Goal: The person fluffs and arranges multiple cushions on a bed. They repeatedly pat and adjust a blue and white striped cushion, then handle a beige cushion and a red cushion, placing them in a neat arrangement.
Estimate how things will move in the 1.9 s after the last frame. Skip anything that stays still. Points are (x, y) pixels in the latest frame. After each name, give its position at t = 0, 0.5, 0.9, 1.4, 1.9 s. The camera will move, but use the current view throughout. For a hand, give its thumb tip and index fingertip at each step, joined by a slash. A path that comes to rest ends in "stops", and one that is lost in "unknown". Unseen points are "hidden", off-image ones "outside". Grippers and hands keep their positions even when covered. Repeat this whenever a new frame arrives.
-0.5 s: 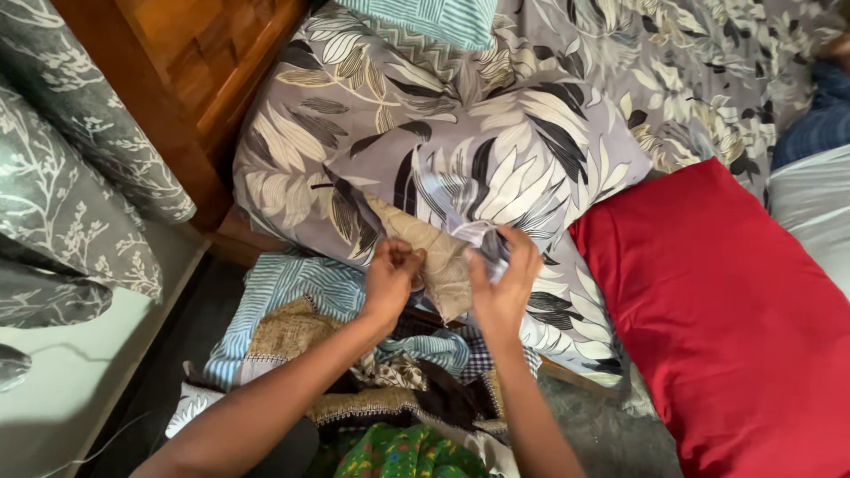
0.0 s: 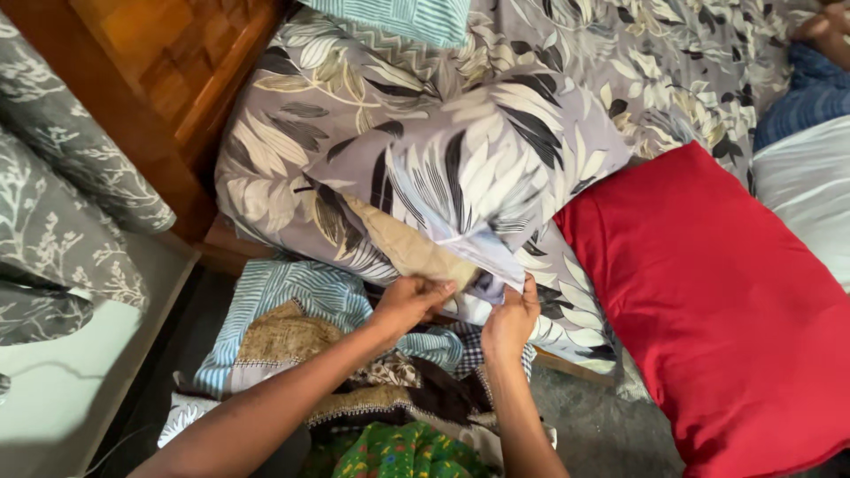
left hand: (454, 288)/(446, 298) (434, 317)/(433, 315) (408, 361)/(410, 335) (452, 296)/(467, 268) (452, 305)/(462, 293)
right hand: (510, 279)/(511, 266) (405, 311)/(409, 283) (420, 230)/(434, 186) (479, 250)/(471, 231) (474, 293)/(471, 270)

